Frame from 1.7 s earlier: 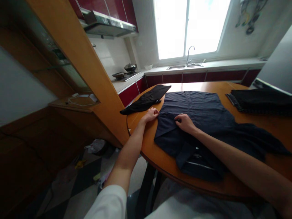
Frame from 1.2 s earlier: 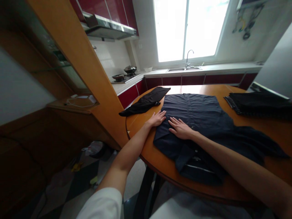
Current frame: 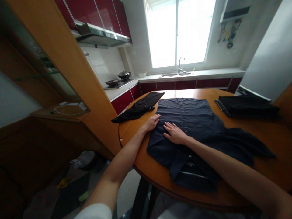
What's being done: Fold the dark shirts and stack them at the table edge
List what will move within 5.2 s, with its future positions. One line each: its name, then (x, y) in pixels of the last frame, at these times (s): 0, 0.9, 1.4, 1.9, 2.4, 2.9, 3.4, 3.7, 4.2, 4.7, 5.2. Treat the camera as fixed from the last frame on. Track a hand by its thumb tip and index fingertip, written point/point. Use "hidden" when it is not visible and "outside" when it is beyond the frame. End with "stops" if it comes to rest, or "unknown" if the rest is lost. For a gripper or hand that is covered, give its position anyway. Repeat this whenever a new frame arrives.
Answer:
left hand: (159, 120)/(161, 115) (159, 122)/(162, 118) (160, 122)/(162, 118) (159, 121)/(161, 118) (159, 121)/(161, 118) (162, 121)/(165, 117) (157, 119)/(158, 116) (157, 117)/(158, 114) (157, 119)/(157, 115) (161, 121)/(163, 117) (154, 116)/(153, 114)
right hand: (163, 134)/(163, 126) (161, 137)/(157, 129) (154, 156)/(147, 152) (160, 137)/(158, 129) (162, 135)/(161, 127) (163, 135)/(161, 127) unknown

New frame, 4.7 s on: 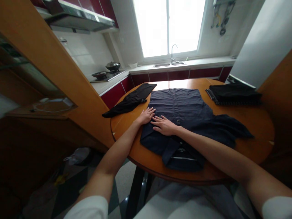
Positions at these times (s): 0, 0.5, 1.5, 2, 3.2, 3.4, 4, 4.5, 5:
navy button-up shirt: (178, 121) (178, 121) (178, 121) (178, 121) (176, 120) (176, 121) (177, 115) stops
left hand: (154, 113)/(156, 109) (146, 109)/(145, 107) (149, 114)/(150, 109) (147, 110)/(152, 106) (187, 119)/(191, 112) (207, 124)/(212, 116) (205, 105)/(207, 108) (202, 115)/(206, 112) (199, 123)/(203, 112)
right hand: (153, 128)/(149, 122) (153, 128)/(150, 126) (154, 127)/(150, 125) (158, 121)/(153, 118) (235, 125)/(240, 123) (233, 128)/(236, 126) (224, 110)/(221, 109) (213, 103)/(211, 107) (209, 110)/(208, 112)

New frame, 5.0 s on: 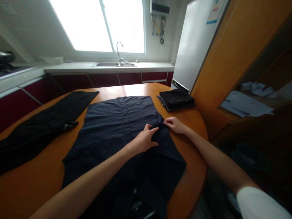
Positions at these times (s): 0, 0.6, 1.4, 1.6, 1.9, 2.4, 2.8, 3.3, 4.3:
left hand: (157, 144)/(159, 128) (177, 163)/(179, 163) (158, 136)/(160, 126) (159, 136)/(161, 125) (157, 131)/(159, 123) (125, 107)/(129, 104) (139, 152)/(143, 145) (146, 148)/(149, 147) (149, 154)/(156, 141)
right hand: (164, 124)/(163, 125) (164, 124)/(163, 124) (161, 129)/(158, 121) (168, 123)/(165, 116) (163, 126)/(158, 118) (159, 124)/(156, 122) (158, 122)/(160, 123) (158, 124)/(160, 125) (152, 123)/(151, 116)

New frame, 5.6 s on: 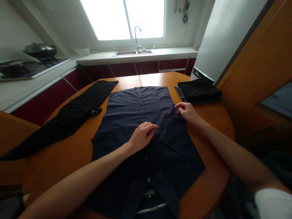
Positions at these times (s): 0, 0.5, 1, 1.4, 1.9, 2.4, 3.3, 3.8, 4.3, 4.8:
left hand: (154, 129)/(159, 129) (150, 117)/(155, 124) (128, 128)/(129, 129) (121, 126)/(124, 127) (124, 127)/(126, 127) (126, 128)/(128, 128) (128, 130)/(129, 129) (125, 126)/(127, 127) stops
right hand: (178, 108)/(174, 109) (173, 111)/(173, 113) (169, 115)/(170, 116) (170, 115)/(169, 116) (166, 118)/(164, 115) (160, 125)/(157, 115) (180, 116)/(184, 119) (163, 133)/(161, 133) (161, 132)/(159, 132) (180, 109)/(181, 111)

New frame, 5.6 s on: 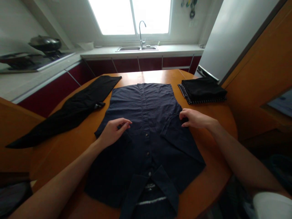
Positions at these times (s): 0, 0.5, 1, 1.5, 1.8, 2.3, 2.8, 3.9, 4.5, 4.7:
left hand: (130, 123)/(131, 124) (129, 124)/(131, 124) (114, 114)/(118, 115) (101, 110)/(105, 111) (91, 107)/(95, 108) (92, 109)/(97, 109) (96, 110)/(100, 111) (158, 139)/(162, 134) (167, 131)/(165, 132) (173, 121)/(176, 121)
right hand: (183, 126)/(182, 122) (181, 108)/(181, 108) (171, 118)/(170, 119) (185, 103)/(183, 103) (189, 101)/(185, 100) (184, 107)/(183, 109) (184, 108)/(185, 110) (181, 110)/(181, 113) (181, 109)/(181, 112) (182, 112)/(182, 114)

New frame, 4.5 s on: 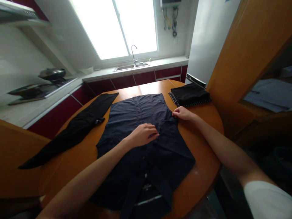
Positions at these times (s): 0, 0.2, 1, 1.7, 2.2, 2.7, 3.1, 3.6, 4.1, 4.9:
left hand: (159, 135)/(158, 136) (164, 125)/(168, 125) (166, 130)/(171, 122) (163, 119)/(166, 116) (165, 125)/(170, 122) (165, 128)/(171, 120) (165, 127)/(170, 119) (165, 128)/(169, 119) (153, 109)/(161, 108) (130, 144)/(129, 133)
right hand: (173, 114)/(173, 117) (172, 117)/(174, 118) (177, 118)/(180, 119) (176, 116)/(179, 117) (178, 116)/(179, 117) (170, 137)/(171, 124) (177, 146)/(177, 129) (169, 127)/(174, 117) (177, 118)/(178, 112) (157, 128)/(157, 120)

